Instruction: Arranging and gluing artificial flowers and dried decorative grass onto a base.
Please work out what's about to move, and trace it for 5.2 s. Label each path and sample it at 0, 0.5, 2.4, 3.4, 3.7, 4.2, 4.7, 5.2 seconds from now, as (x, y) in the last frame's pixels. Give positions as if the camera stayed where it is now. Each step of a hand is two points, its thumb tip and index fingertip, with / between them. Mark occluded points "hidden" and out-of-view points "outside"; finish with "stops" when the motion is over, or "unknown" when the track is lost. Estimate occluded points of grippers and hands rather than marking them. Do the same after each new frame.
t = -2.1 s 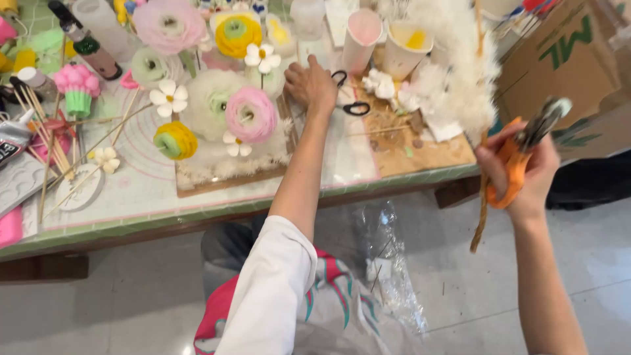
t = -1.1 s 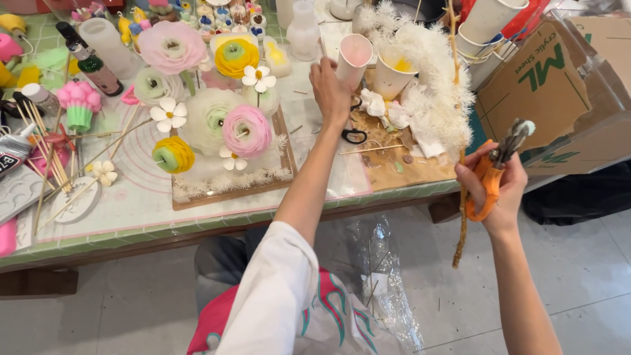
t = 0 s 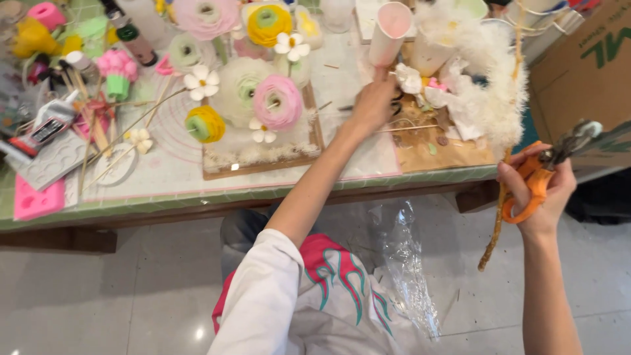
orange-handled shears: (540, 173) (530, 175) (435, 124) (387, 134) stops
small black scissors: (383, 105) (270, 228) (198, 172) stops
fluffy white dried grass branch: (503, 108) (459, 131) (317, 112) stops
small cream flower on a stick: (139, 140) (139, 140) (139, 140) (139, 140) (152, 160) stops
left hand: (389, 110)/(390, 81) (262, 242)/(288, 213) (144, 178)/(139, 176) (137, 179)/(135, 175) stops
right hand: (502, 166)/(525, 159) (497, 172)/(511, 168) (415, 142)/(431, 109) (187, 157)/(167, 126) (177, 156)/(169, 144) (168, 160)/(167, 145) stops

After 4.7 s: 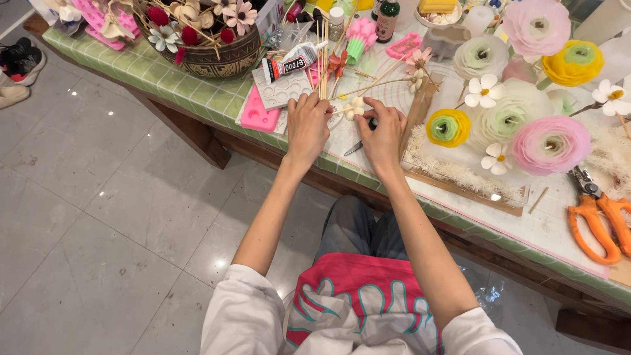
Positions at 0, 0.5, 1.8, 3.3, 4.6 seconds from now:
orange-handled shears: (595, 211) (595, 211) (595, 211) outside outside
small cream flower on a stick: (353, 108) (352, 108) (371, 106) stops
left hand: (328, 115)/(330, 112) (326, 116)/(331, 112) (326, 99)/(329, 89) (591, 165)/(607, 140) (607, 162)/(614, 146)
right hand: (356, 117)/(365, 99) (356, 117)/(365, 100) (386, 228)/(389, 215) outside outside

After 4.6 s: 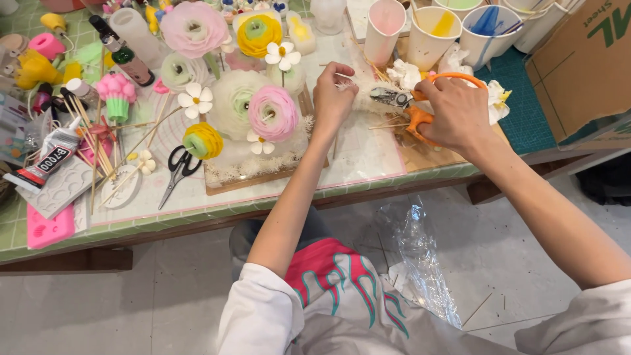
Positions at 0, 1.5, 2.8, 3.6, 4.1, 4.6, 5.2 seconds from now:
orange-handled shears: (422, 104) (521, 121) (414, 114) (402, 115) (390, 109) (385, 96) (392, 99)
white dried grass sprig: hidden hidden hidden hidden (345, 114) (370, 127) (364, 118)
left hand: (354, 88)/(349, 74) (427, 203)/(441, 187) (337, 122)/(341, 103) (337, 123)/(342, 114) (335, 114)/(341, 108) (360, 131)/(365, 115) (333, 199)/(325, 180)
right hand: (423, 120)/(421, 92) (514, 141)/(528, 113) (425, 129)/(414, 103) (413, 130)/(404, 103) (398, 124)/(389, 95) (394, 112)/(382, 82) (351, 138)/(351, 135)

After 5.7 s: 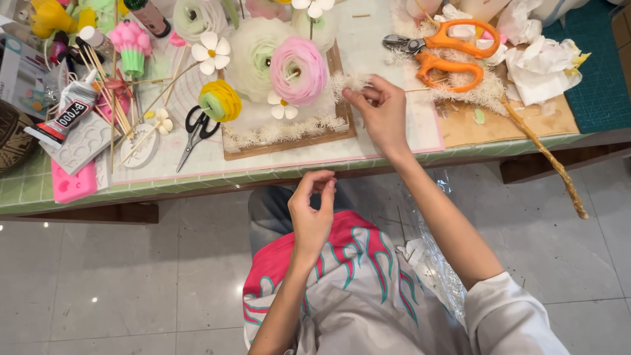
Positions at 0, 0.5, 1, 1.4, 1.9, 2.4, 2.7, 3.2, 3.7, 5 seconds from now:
white dried grass sprig: (352, 85) (346, 91) (343, 93) (350, 87) (343, 93) (348, 93) (354, 96) (325, 126) (341, 108) (392, 125)
left hand: (331, 181)/(331, 175) (331, 184)/(333, 179) (331, 185)/(333, 180) (328, 185)/(330, 180) (328, 185)/(330, 180) (325, 185)/(327, 180) (323, 185)/(325, 179) (320, 186)/(321, 181) (317, 188)/(319, 183) (367, 140)/(368, 138)
right hand: (345, 92)/(352, 90) (348, 101)/(361, 102) (341, 107)/(351, 105) (347, 97)/(358, 97) (346, 104)/(347, 98) (347, 106)/(352, 97) (347, 112)/(360, 106) (328, 132)/(329, 123) (333, 123)/(342, 117) (381, 137)/(381, 133)

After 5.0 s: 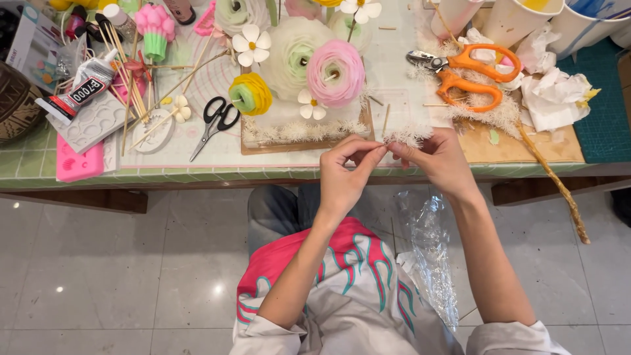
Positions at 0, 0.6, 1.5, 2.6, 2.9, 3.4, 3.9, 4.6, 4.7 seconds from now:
orange-handled shears: (464, 73) (461, 72) (518, 45) (486, 151) (480, 152) (509, 94) stops
white dried grass sprig: (406, 137) (391, 133) (432, 108) (433, 110) (426, 111) (418, 123) (409, 166) (385, 170) (383, 170)
small white dried grass tuft: hidden hidden hidden hidden hidden (439, 113) (421, 126) (391, 113) (408, 110)
left hand: (381, 149)/(382, 148) (376, 145)/(377, 141) (413, 120)/(417, 122) (421, 122)/(423, 119) (420, 123)/(422, 121) (405, 127)/(411, 126) (392, 170)/(397, 169) (371, 176)/(376, 174) (370, 175)/(374, 174)
right hand: (393, 148)/(393, 143) (479, 96)/(482, 77) (498, 65)/(499, 31) (468, 169)/(466, 141) (464, 169)/(462, 142) (494, 114)/(519, 74) (415, 138)/(420, 121) (396, 124)/(399, 115) (412, 115)/(405, 112)

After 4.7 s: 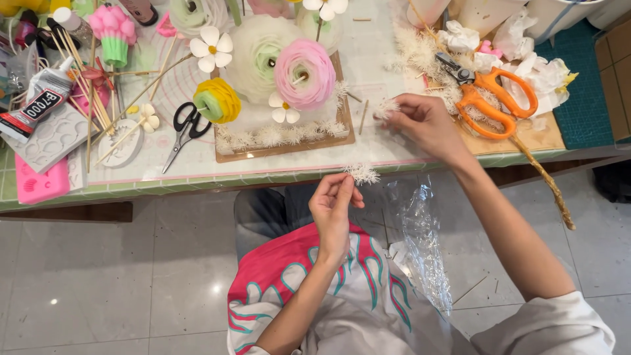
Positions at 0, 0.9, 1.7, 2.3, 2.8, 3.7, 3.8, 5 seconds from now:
white dried grass sprig: (363, 174) (360, 172) (361, 173) (361, 174) (361, 176) (337, 153) (335, 154) (335, 133)
small white dried grass tuft: (385, 110) (348, 97) (347, 100) (344, 106) (344, 106) hidden hidden hidden
left hand: (349, 180)/(354, 178) (347, 180)/(351, 177) (347, 181)/(351, 178) (347, 181)/(352, 180) (347, 183)/(352, 182) (319, 157)/(322, 151) (319, 157)/(321, 152) (306, 164)/(305, 155)
right hand: (389, 116)/(383, 112) (350, 103)/(357, 95) (346, 114)/(357, 105) (365, 113)/(357, 99) (352, 118)/(353, 109) (341, 163)/(338, 143) (348, 149)/(344, 135) (329, 132)/(330, 128)

